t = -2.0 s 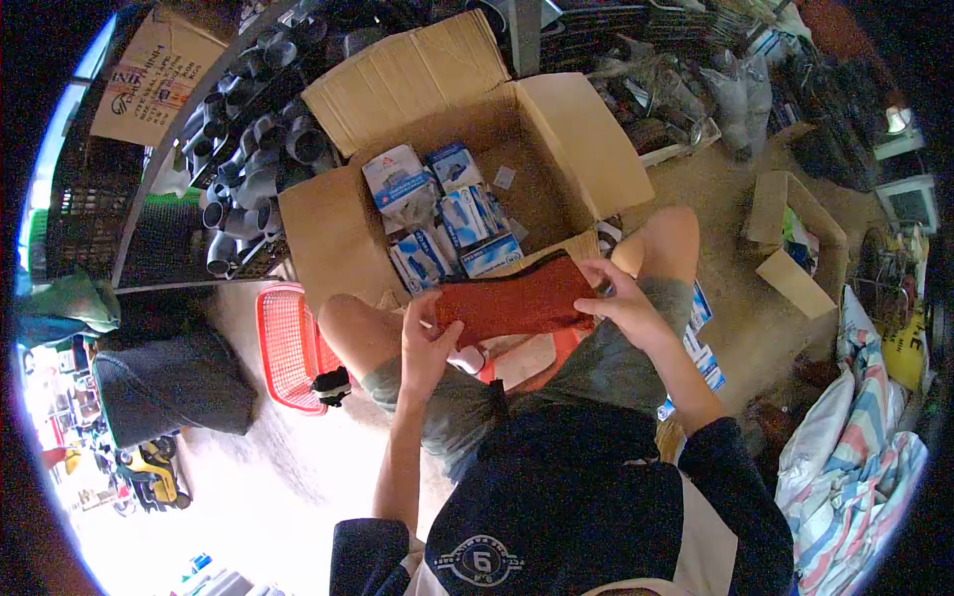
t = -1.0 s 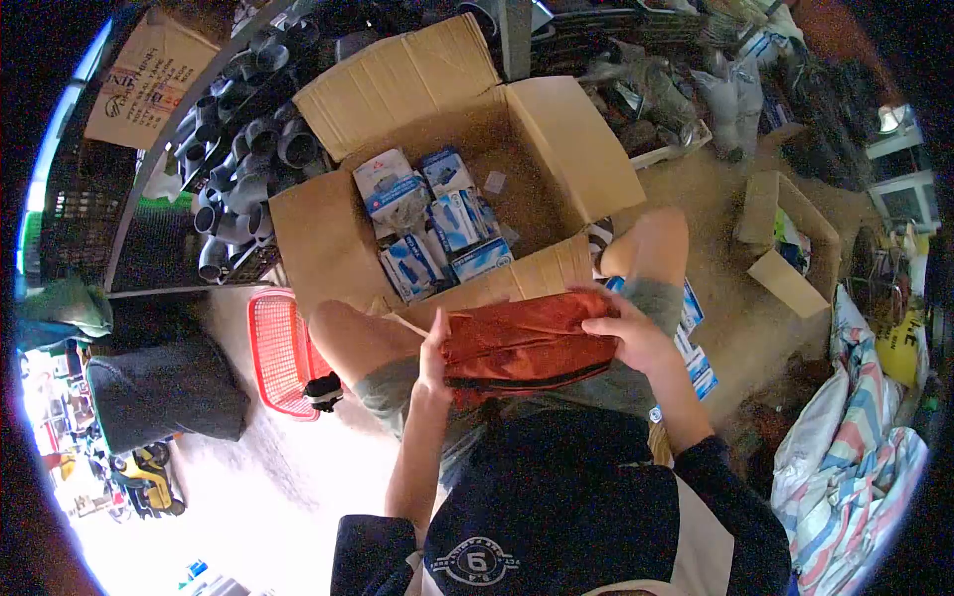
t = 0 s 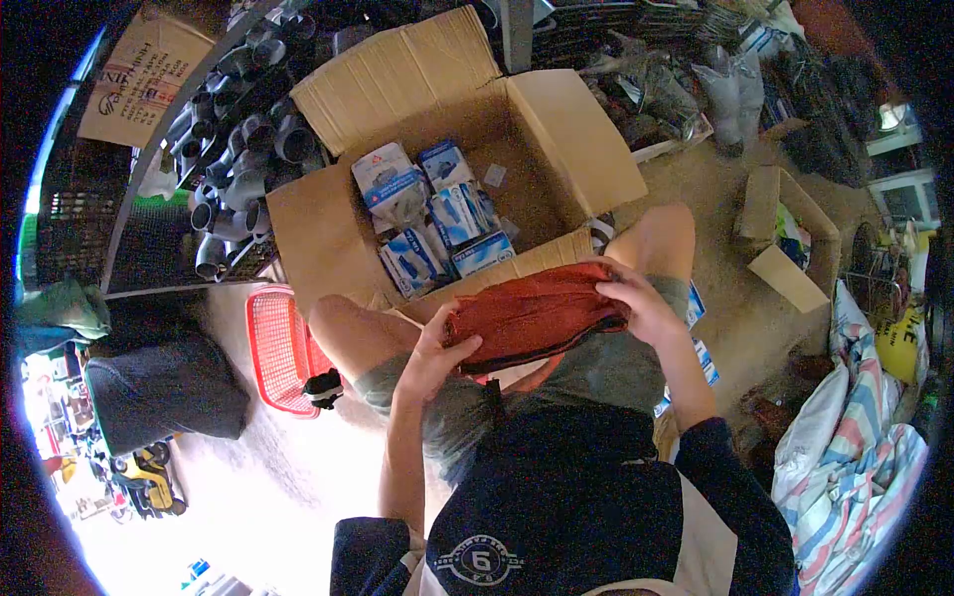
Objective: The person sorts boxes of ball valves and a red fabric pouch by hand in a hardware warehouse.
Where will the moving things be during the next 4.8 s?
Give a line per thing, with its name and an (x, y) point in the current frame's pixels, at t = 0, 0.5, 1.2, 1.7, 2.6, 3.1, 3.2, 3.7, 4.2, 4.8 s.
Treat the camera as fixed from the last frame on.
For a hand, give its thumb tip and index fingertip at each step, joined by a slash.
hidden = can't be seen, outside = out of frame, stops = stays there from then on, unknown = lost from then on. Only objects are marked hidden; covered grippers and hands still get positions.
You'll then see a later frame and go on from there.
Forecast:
red fabric pouch with black trim: (534, 316) (532, 306) (512, 286) (498, 300) (520, 350) (545, 360) (571, 389) (506, 316) (606, 216) (615, 215)
blue and white ball valve box: (483, 255) (483, 255) (483, 255) (483, 255) (483, 255) (483, 255) (483, 255) (483, 255) (503, 242) (499, 238)
left hand: (480, 340)/(469, 304) (470, 317)/(465, 292) (480, 315)/(465, 281) (443, 321)/(471, 281) (516, 354)/(503, 323) (514, 365)/(504, 343) (542, 389)/(533, 350) (484, 269)/(474, 252) (498, 266)/(519, 243) (495, 256)/(504, 221)
right hand: (603, 285)/(585, 265) (594, 269)/(582, 251) (554, 273)/(544, 247) (499, 319)/(504, 275) (518, 344)/(498, 313) (589, 321)/(556, 339) (603, 270)/(546, 325) (528, 261)/(473, 282) (648, 199)/(604, 178) (659, 198)/(619, 176)

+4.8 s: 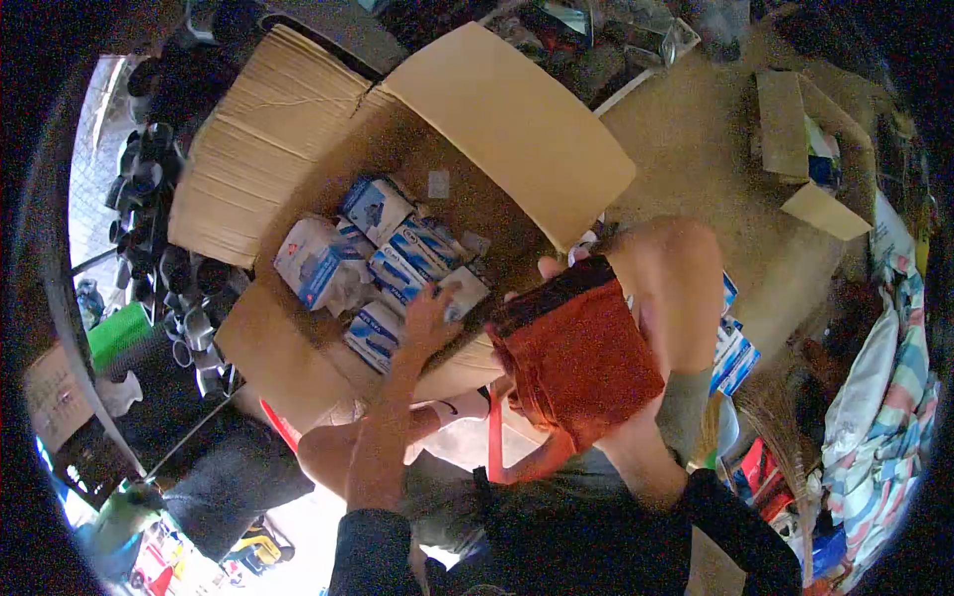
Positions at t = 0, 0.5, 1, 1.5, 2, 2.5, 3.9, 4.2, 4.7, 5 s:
red fabric pouch with black trim: (575, 355) (496, 475) outside outside (520, 565) (620, 452) (613, 459) (620, 446) (616, 442) (613, 442)
blue and white ball valve box: (459, 294) (367, 458) (385, 559) (384, 585) (407, 587) (558, 399) (535, 422) (530, 418) (531, 403) (534, 395)
left hand: (459, 325)/(455, 281) (361, 492)/(364, 441) (354, 580)/(362, 539) (342, 594)/(347, 562) outside (534, 591)/(548, 573) (639, 560)/(660, 543) (664, 555)/(677, 544) (655, 545)/(662, 532) (647, 566)/(665, 552)
right hand: (653, 294)/(577, 257) (555, 434)/(469, 381) outside outside (483, 565)/(452, 525) (650, 406)/(599, 395) (635, 411)/(565, 433) (630, 395)/(569, 410) (627, 391)/(565, 414) (624, 386)/(569, 396)

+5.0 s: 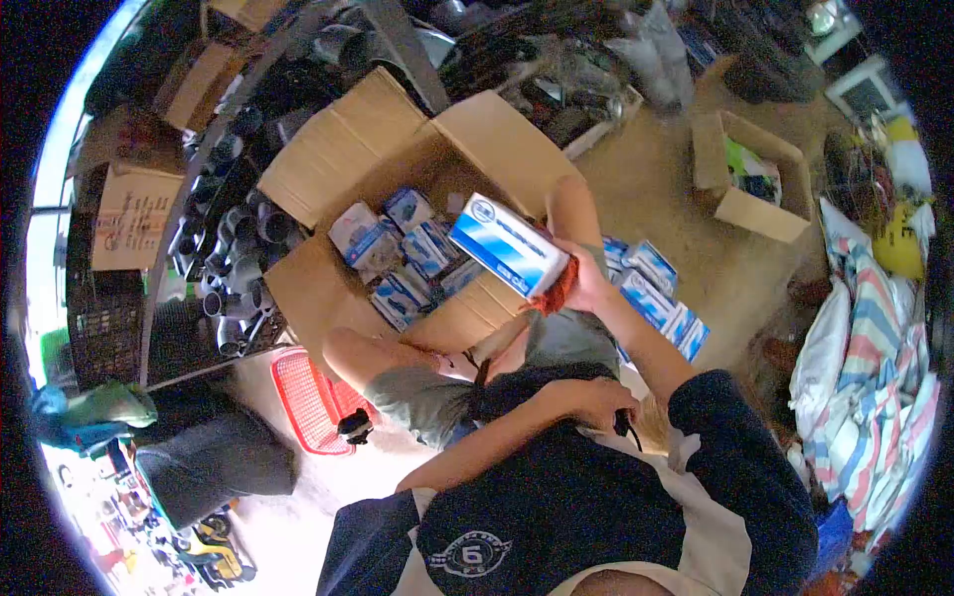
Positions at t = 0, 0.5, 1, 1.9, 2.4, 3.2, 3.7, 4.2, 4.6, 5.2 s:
red fabric pouch with black trim: (559, 288) (560, 290) (404, 356) (370, 336) (467, 363) (406, 394) (416, 355) (380, 373) (393, 398) (382, 393)
blue and white ball valve box: (508, 247) (515, 250) (354, 371) (403, 395) (388, 381) (376, 384) (382, 392) (391, 418) (399, 373) (349, 393)
left hand: (614, 435)/(629, 424) (472, 446)/(477, 434) (323, 381)/(330, 354) (361, 399)/(368, 366) (354, 424)/(354, 384) (341, 413)/(375, 357) (336, 406)/(340, 345) (362, 406)/(366, 352) (374, 411)/(373, 372) (313, 424)/(323, 372)
right hand: (557, 239)/(528, 250) (562, 243)/(531, 248) (402, 393)/(384, 327) (382, 366)/(354, 307) (447, 323)/(425, 338) (430, 452)/(379, 420) (426, 403)/(391, 347) (406, 432)/(352, 405) (409, 475)/(360, 455) (402, 445)/(358, 410)

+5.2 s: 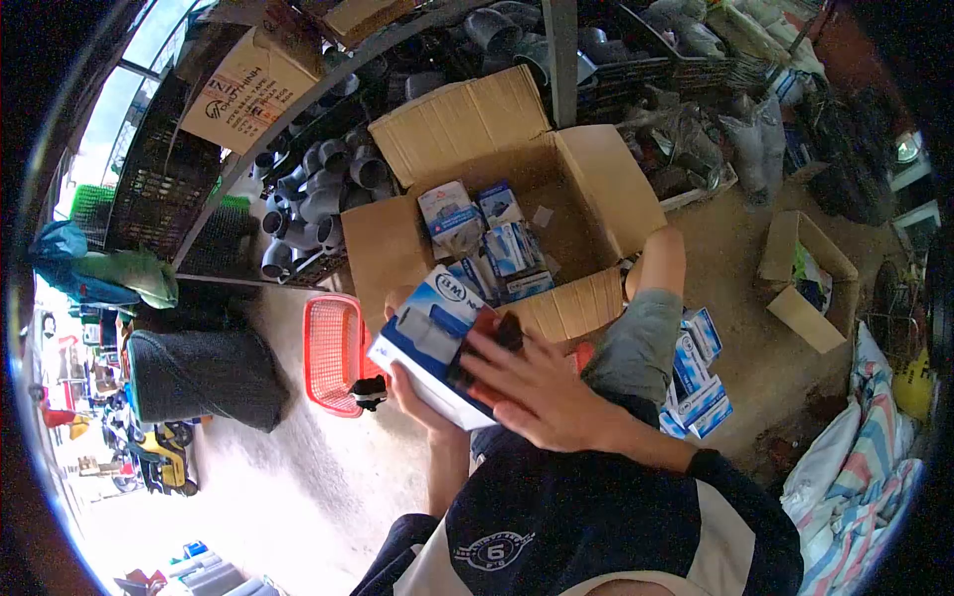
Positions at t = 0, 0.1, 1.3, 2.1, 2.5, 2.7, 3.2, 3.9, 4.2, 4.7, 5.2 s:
red fabric pouch with black trim: (495, 355) (504, 323) (538, 346) (575, 317) (539, 329) (561, 286) (520, 317) (522, 363) (577, 306) (559, 313) (544, 278)
blue and white ball valve box: (437, 349) (456, 364) (479, 343) (508, 365) (506, 363) (533, 390) (491, 369) (501, 338) (484, 320) (473, 326) (465, 325)
left hand: (388, 366)/(413, 320) (414, 394)/(426, 336) (445, 346)/(474, 315) (444, 353)/(462, 306) (463, 344)/(497, 312) (483, 355)/(524, 325) (454, 346)/(485, 305) (445, 323)/(495, 305) (432, 324)/(486, 287) (425, 331)/(466, 287) (422, 339)/(465, 295)
right hand: (493, 412)/(464, 364) (500, 369)/(483, 306) (545, 397)/(524, 340) (594, 316)/(550, 312) (541, 392)/(515, 347) (556, 355)/(535, 309) (516, 385)/(495, 330) (542, 421)/(501, 398) (583, 370)/(563, 308) (536, 390)/(516, 353) (526, 349)/(509, 291)

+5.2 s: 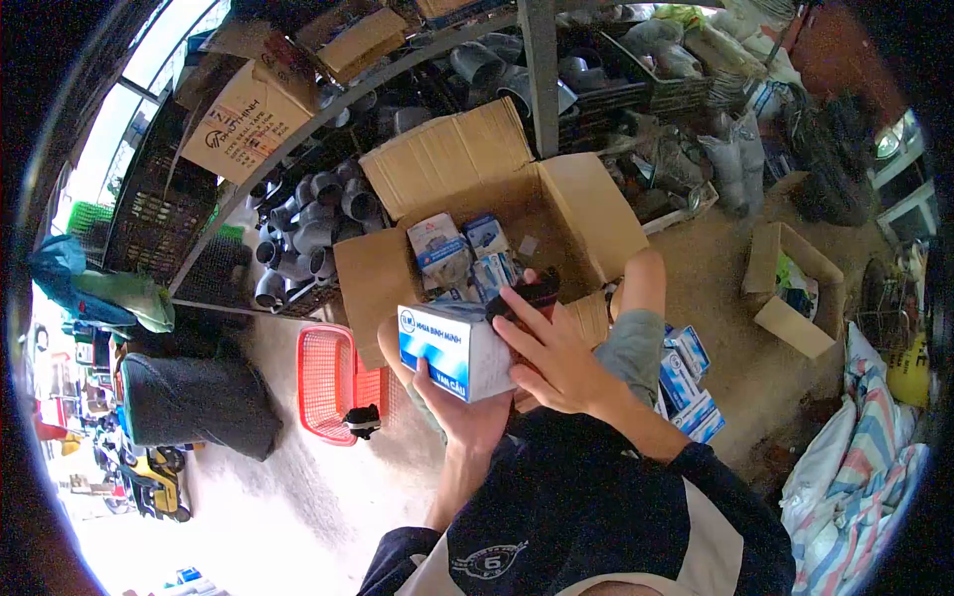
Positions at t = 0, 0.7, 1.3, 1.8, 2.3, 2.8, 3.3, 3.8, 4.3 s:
red fabric pouch with black trim: (526, 304) (537, 331) (506, 369) (523, 336) (594, 381) (625, 391) (703, 364) (653, 342) (674, 336)
blue and white ball valve box: (455, 350) (477, 345) (512, 412) (541, 406) (516, 382) (621, 343) (707, 324) (659, 328) hidden
left hand: (415, 364)/(454, 322) (443, 363)/(457, 316) (521, 442)/(446, 341) (548, 440)/(495, 342) (478, 388)/(485, 346) (626, 376)/(596, 311) (538, 390)/(539, 365) (508, 407)/(507, 386) (502, 404)/(502, 383)
right hand: (512, 370)/(494, 317) (523, 385)/(516, 342) (517, 409)/(490, 369) (532, 368)/(511, 346) (595, 340)/(574, 347) (610, 400)/(641, 348) (704, 338)/(718, 347) (643, 337)/(666, 347) (669, 315)/(675, 322)

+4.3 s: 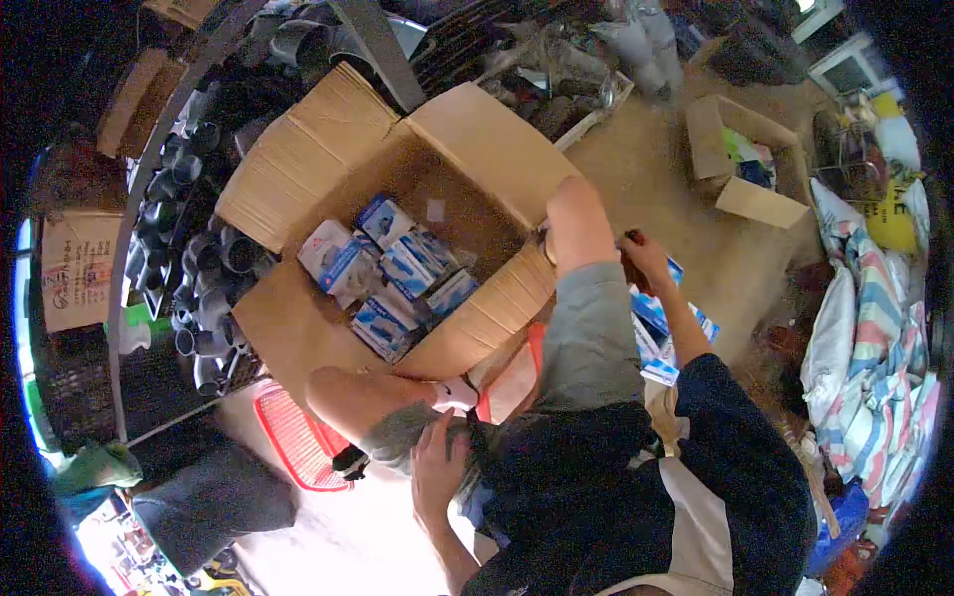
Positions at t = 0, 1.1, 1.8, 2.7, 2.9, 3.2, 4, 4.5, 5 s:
red fabric pouch with black trim: (635, 261) (489, 382) (483, 340) (513, 301) (509, 305) (499, 313) (480, 359) (381, 409) (368, 412)
blue and white ball valve box: (404, 271) (404, 271) (404, 271) (397, 260) (398, 259) (385, 263) (433, 344) (385, 346) (403, 379)
left hand: (460, 438)/(450, 413) (455, 371)/(440, 351) (461, 303)/(456, 300) (441, 263)/(428, 248) (431, 264)/(406, 240) (412, 267)/(380, 251) (391, 365)/(416, 338) (345, 371)/(374, 334) (353, 380)/(364, 340)
right hand: (622, 239)/(631, 243) (506, 383)/(495, 379) (499, 326)/(461, 324) (529, 310)/(492, 303) (522, 313)/(501, 306) (510, 321)/(494, 314) (467, 352)/(449, 300) (392, 444)/(365, 403) (317, 369)/(300, 323)

